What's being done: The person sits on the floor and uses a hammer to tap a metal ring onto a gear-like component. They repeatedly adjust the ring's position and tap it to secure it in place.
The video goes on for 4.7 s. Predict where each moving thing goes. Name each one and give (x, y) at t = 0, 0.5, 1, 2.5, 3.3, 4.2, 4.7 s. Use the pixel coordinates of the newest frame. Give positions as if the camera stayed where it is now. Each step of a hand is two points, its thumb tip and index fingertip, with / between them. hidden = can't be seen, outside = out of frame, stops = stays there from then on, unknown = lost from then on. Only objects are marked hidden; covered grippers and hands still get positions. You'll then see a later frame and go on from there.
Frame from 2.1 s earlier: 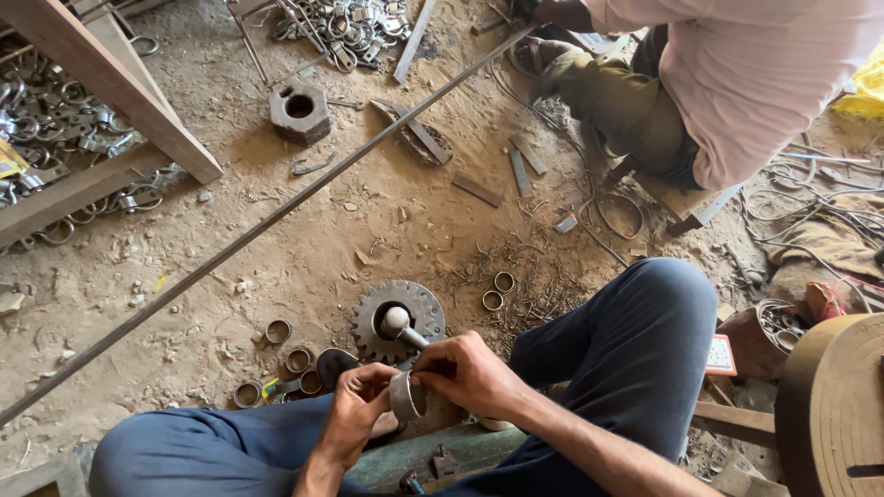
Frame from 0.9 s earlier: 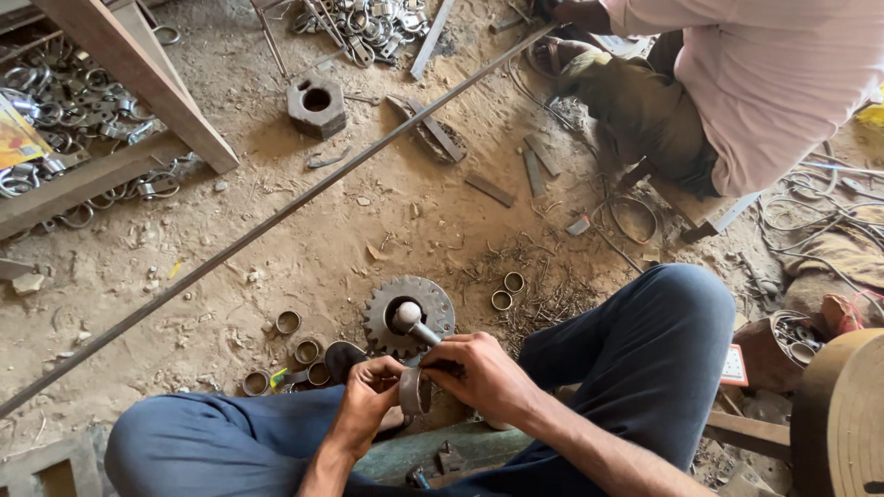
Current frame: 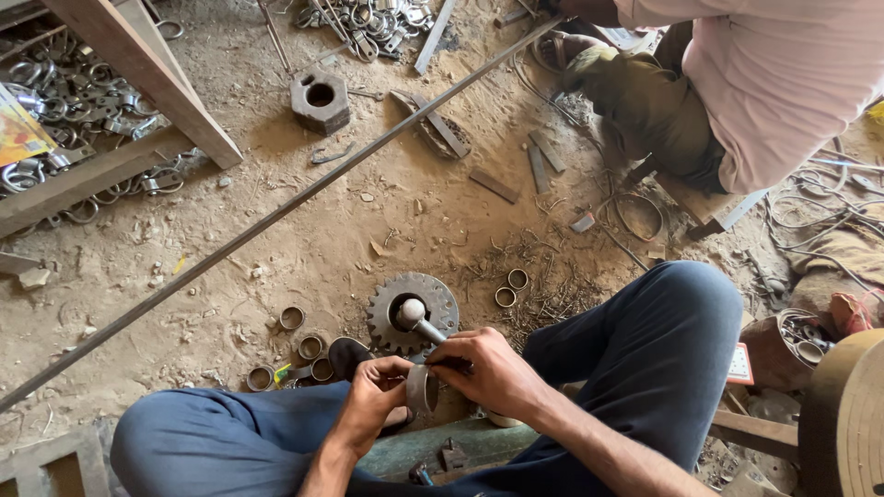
wide metal ring: (421, 389) (428, 387) (429, 370) (367, 341) (367, 342) (371, 340) (373, 334)
left hand: (420, 382)/(425, 375) (417, 381)/(421, 379) (435, 395)/(437, 345) (388, 351)/(354, 323) (386, 354)/(359, 324) (393, 355)/(365, 322) (392, 352)/(370, 316)
right hand: (435, 372)/(430, 362) (438, 373)/(431, 364) (445, 356)/(444, 346) (437, 363)/(427, 343) (437, 381)/(412, 352) (420, 363)/(411, 333) (428, 362)/(412, 333)

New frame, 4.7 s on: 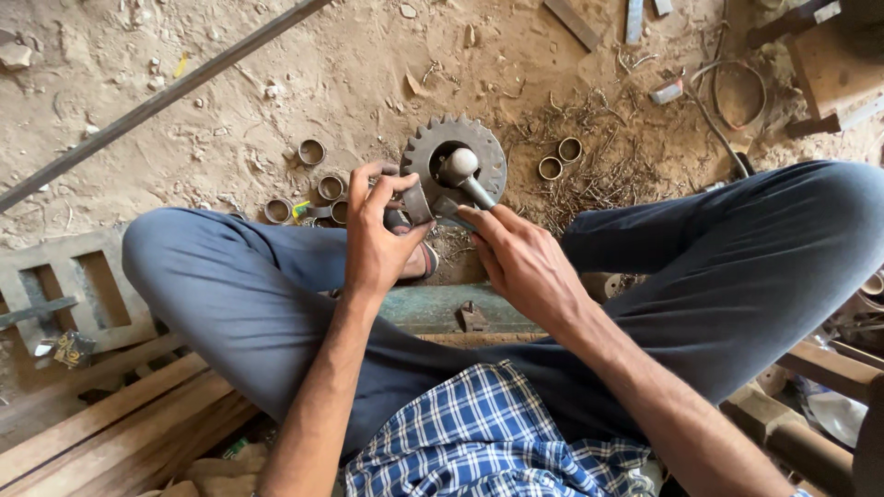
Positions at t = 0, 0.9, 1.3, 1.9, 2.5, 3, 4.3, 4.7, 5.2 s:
wide metal ring: (414, 202) (413, 200) (413, 194) (410, 192) (409, 196) (418, 197) (407, 193) (394, 194) (379, 197)
left hand: (433, 226)/(414, 179) (427, 222)/(402, 176) (430, 212)/(404, 169) (426, 210)/(403, 165) (425, 215)/(407, 171) (426, 216)/(414, 169) (417, 212)/(405, 164) (408, 204)/(386, 168) (397, 215)/(351, 174)
right hand: (476, 243)/(463, 207) (484, 250)/(452, 194) (476, 248)/(451, 192) (464, 243)/(449, 188) (464, 243)/(449, 192) (476, 248)/(456, 197) (468, 242)/(448, 191) (471, 241)/(444, 191) (453, 243)/(430, 195)

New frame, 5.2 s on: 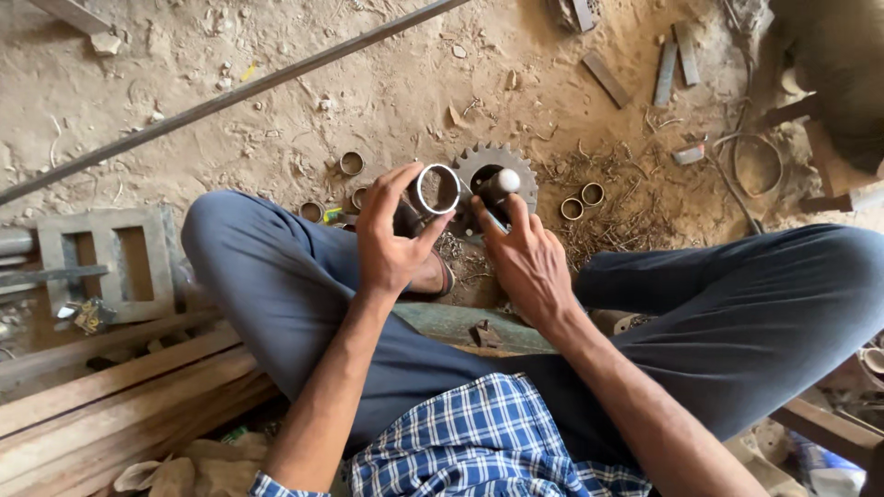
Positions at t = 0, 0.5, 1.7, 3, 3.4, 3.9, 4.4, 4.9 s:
wide metal ring: (435, 191) (448, 198) (472, 218) (430, 198) (427, 189) (439, 190) (440, 203) (447, 199)
left hand: (448, 210)/(415, 166) (459, 221)/(434, 174) (467, 244)/(465, 198) (454, 215)/(418, 174) (447, 204)/(410, 164) (453, 210)/(425, 165) (455, 220)/(433, 178) (455, 223)/(454, 173)
right hand: (491, 246)/(477, 197) (481, 235)/(488, 194) (493, 230)/(498, 217) (506, 241)/(515, 233) (493, 254)/(493, 220) (484, 252)/(500, 226) (502, 236)/(507, 207) (494, 241)/(492, 209)

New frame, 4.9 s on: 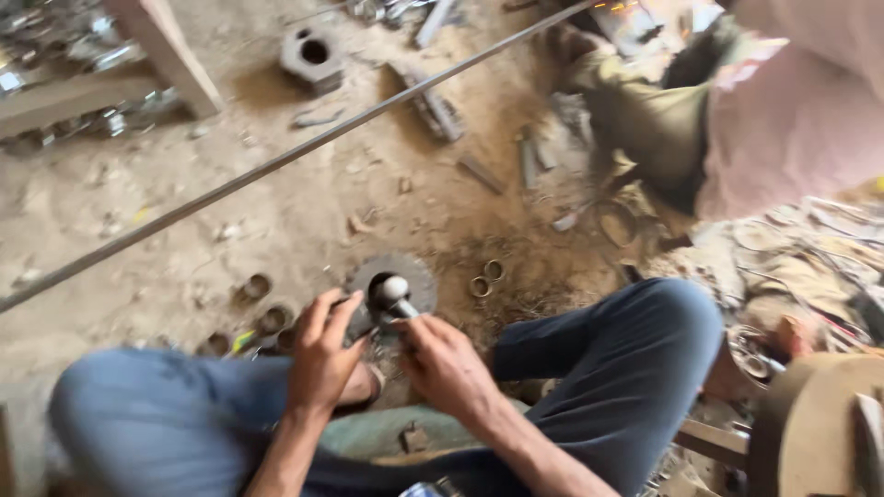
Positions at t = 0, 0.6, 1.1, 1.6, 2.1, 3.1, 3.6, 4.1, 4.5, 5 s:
left hand: (368, 337)/(357, 293) (371, 330)/(350, 291) (378, 325)/(349, 283) (368, 321)/(347, 285) (358, 331)/(341, 297) (367, 333)/(348, 293) (364, 336)/(351, 293) (375, 326)/(357, 284) (376, 317)/(355, 284) (367, 323)/(360, 289)
right hand: (403, 352)/(395, 323) (409, 349)/(390, 319) (411, 345)/(393, 312) (401, 340)/(384, 310) (393, 356)/(380, 325) (404, 354)/(386, 320) (404, 346)/(386, 320) (407, 343)/(392, 311) (410, 346)/(393, 304) (400, 337)/(389, 313)

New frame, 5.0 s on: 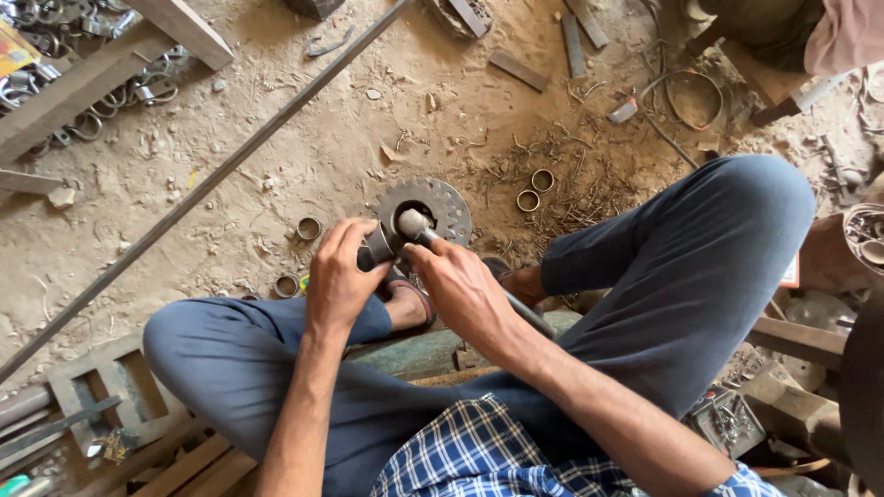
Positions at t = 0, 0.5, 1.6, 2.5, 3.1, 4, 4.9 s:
wide metal ring: (380, 244) (382, 234) (390, 233) (362, 241) (401, 270) (388, 263) (407, 273)
small flat metal file: hidden hidden hidden (395, 258) (361, 237) stops
left hand: (391, 258)/(376, 224) (393, 255)/(376, 210) (400, 247)/(377, 215) (377, 265)/(350, 219) (416, 298)/(398, 243) (407, 295)/(383, 245) (415, 304)/(408, 244)
right hand: (423, 270)/(409, 246) (425, 270)/(410, 236) (440, 267)/(419, 231) (416, 291)/(396, 244) (419, 260)/(427, 252) (453, 241)/(451, 240) (422, 260)/(423, 249)

